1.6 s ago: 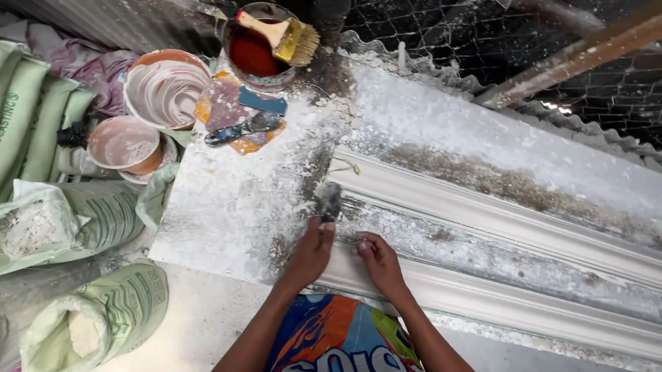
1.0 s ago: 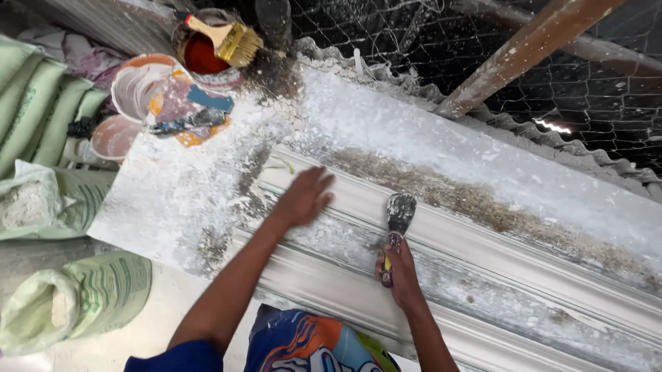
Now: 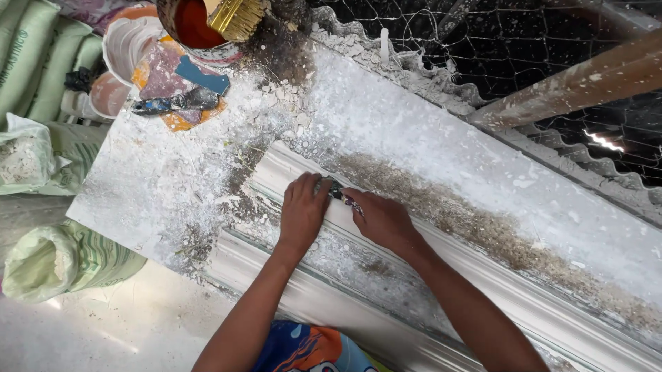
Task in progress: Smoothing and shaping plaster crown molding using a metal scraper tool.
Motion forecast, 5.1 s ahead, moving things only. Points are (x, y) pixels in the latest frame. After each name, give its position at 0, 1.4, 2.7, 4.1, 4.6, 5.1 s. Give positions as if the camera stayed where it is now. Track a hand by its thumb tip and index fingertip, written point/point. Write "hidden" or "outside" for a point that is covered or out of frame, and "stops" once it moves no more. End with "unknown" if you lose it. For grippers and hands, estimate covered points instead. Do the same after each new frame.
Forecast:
metal scraper with purple and yellow handle: (345, 198) (336, 218) (278, 141) (324, 157) (357, 166) (388, 189)
left hand: (328, 195)/(331, 180) (341, 242)/(323, 217) (281, 149)/(289, 145) (323, 166)/(336, 165) (358, 176)/(366, 174) (392, 201)/(402, 196)
right hand: (357, 211)/(348, 192) (342, 242)/(351, 223) (397, 262)/(417, 246) (396, 263)/(417, 246) (392, 261)/(414, 244) (385, 265)/(407, 249)

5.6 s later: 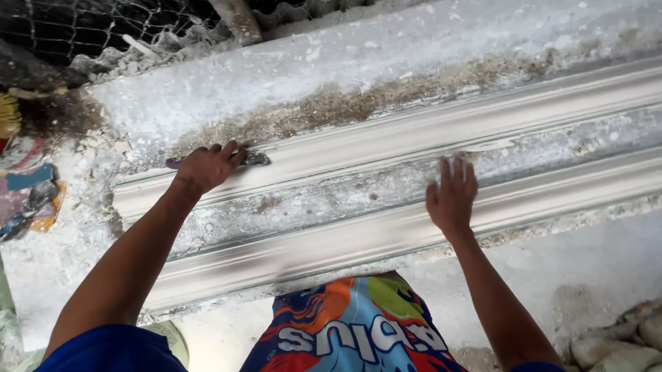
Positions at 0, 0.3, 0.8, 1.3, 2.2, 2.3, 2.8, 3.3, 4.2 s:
metal scraper with purple and yellow handle: (221, 160) (219, 166) (150, 183) (233, 163) (229, 155) (269, 150) (264, 151) (246, 154) (273, 238)
left hand: (228, 163)/(241, 151) (223, 171)/(240, 158) (152, 191)/(177, 177) (247, 172)/(257, 161) (240, 167)/(250, 158) (280, 155)/(287, 149) (274, 158)/(283, 152) (255, 159)/(267, 154) (273, 233)/(266, 213)
right hand: (432, 185)/(442, 159) (435, 184)/(445, 158) (440, 189)/(449, 165) (441, 189)/(452, 164) (443, 189)/(457, 163) (442, 189)/(455, 162) (442, 188)/(454, 161) (443, 187)/(455, 160) (442, 175)/(449, 149)

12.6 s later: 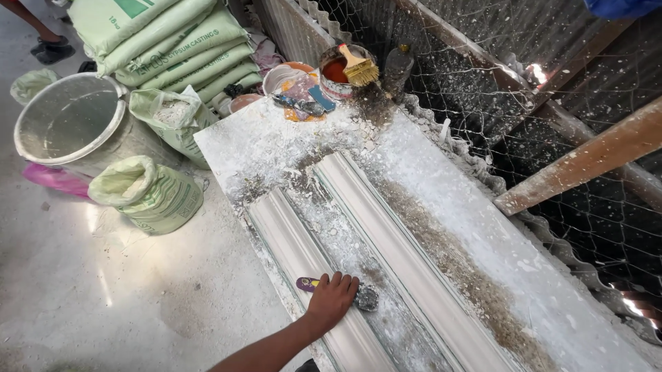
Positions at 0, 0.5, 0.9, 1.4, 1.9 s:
metal scraper with purple and yellow handle: (338, 292) (368, 248) (405, 291) (399, 279) (392, 261)
left hand: (346, 293)/(351, 276) (376, 252)/(383, 243) (406, 296)/(416, 297) (399, 286)/(414, 284) (391, 268)/(409, 270)

